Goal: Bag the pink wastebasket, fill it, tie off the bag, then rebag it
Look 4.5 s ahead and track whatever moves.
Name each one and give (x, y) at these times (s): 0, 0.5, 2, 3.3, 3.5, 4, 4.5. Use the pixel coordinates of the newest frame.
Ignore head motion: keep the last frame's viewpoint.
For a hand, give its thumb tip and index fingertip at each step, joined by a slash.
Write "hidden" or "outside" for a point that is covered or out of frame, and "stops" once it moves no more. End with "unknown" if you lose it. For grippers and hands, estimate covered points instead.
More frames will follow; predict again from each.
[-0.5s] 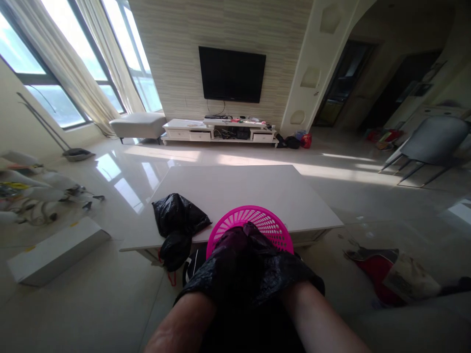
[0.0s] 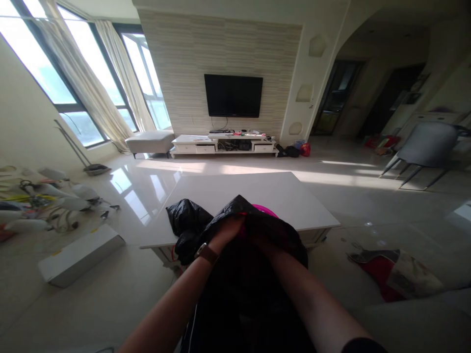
pink wastebasket: (259, 218) (253, 236) (255, 247) (248, 209) (246, 194) (244, 191) (244, 191)
black plastic trash bag: hidden (252, 231) (255, 248) (248, 200) (246, 187) stops

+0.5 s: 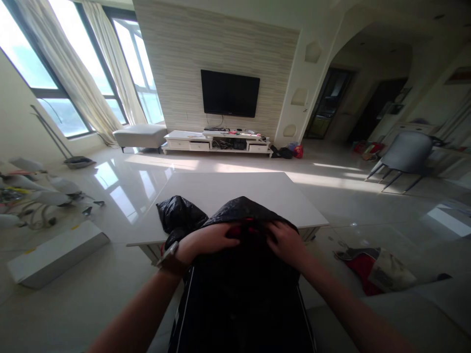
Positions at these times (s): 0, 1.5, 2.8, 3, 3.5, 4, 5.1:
pink wastebasket: (247, 233) (247, 244) (242, 207) (240, 192) (238, 189) (238, 189) (245, 191)
black plastic trash bag: (246, 227) (247, 246) (242, 199) (241, 185) (238, 184) (238, 186) (245, 185)
right hand: (267, 236)/(258, 224) (268, 218)/(270, 222) (259, 207)/(261, 208) (255, 193)/(256, 194) (257, 198)/(260, 198) (264, 200)/(267, 200) (257, 193)/(257, 187)

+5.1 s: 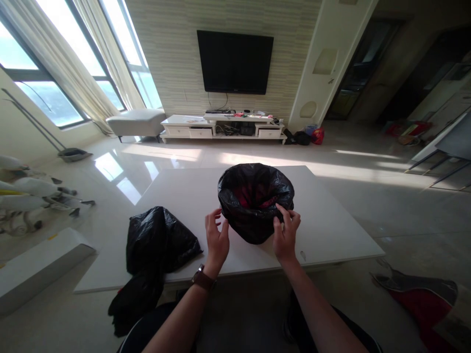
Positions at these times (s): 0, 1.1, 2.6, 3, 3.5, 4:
pink wastebasket: (255, 206) (255, 207) (250, 211) (253, 215) (252, 217) (252, 219)
black plastic trash bag: (255, 202) (256, 204) (251, 211) (252, 215) (251, 218) (251, 220)
left hand: (226, 219)/(222, 211) (222, 221)/(218, 221) (210, 212)/(214, 215) (207, 215)/(208, 214) (203, 213)/(203, 214) (202, 211)/(203, 216)
right hand: (276, 218)/(276, 205) (291, 214)/(290, 210) (283, 215)/(287, 210) (282, 217)/(286, 215) (283, 215)/(287, 215) (285, 214)/(289, 214)

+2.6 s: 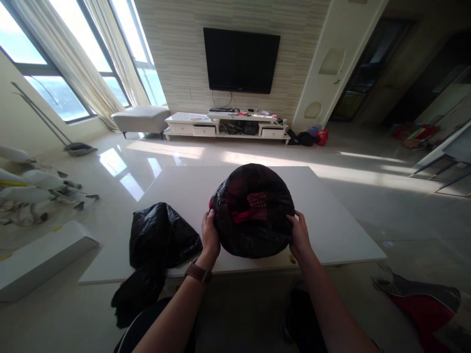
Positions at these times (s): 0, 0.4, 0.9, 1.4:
left hand: (213, 209)/(216, 213) (209, 212)/(211, 211) (206, 211)/(206, 211) (205, 208)/(205, 213)

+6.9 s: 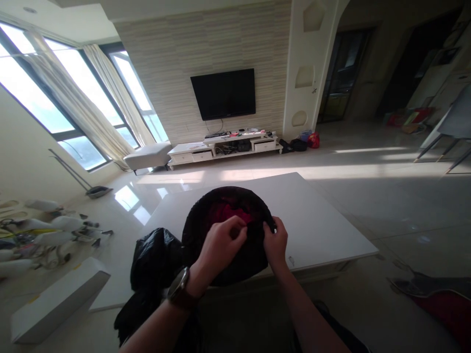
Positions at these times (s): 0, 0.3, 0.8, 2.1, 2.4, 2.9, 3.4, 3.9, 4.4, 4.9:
black plastic trash bag: (227, 232) (236, 230) (234, 225) (236, 219) (230, 217) (230, 217) (228, 217) (226, 218) stops
left hand: (242, 229)/(242, 230) (181, 226)/(181, 223) (202, 226)/(206, 226) (201, 238)/(195, 231) (203, 236)/(194, 232) (200, 237)/(193, 232) (188, 228)/(185, 221) (201, 235)/(205, 226) (212, 242)/(215, 231) (213, 237)/(215, 232)
right hand: (265, 222)/(265, 221) (269, 217)/(272, 216) (260, 211)/(264, 212) (270, 216)/(271, 215) (259, 216)/(260, 213) (260, 215)/(262, 211) (262, 217)/(260, 212) (266, 217)/(260, 215) (259, 220)/(255, 217) (256, 221)/(260, 215)

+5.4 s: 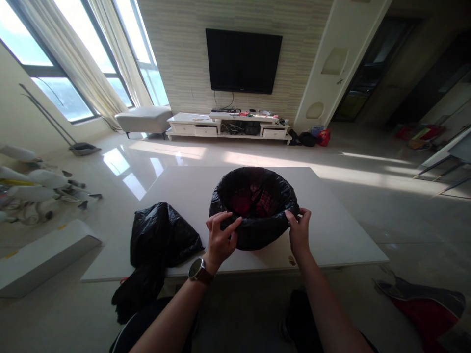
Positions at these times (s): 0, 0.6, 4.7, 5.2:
pink wastebasket: (253, 210) (256, 208) (254, 213) (237, 222)
left hand: (231, 227)/(241, 220) (233, 230)/(246, 224) (220, 213)/(223, 222) (208, 211)/(207, 211)
right hand: (287, 210)/(297, 211) (292, 217)/(295, 219) (299, 218)/(293, 220) (261, 252)/(263, 246)

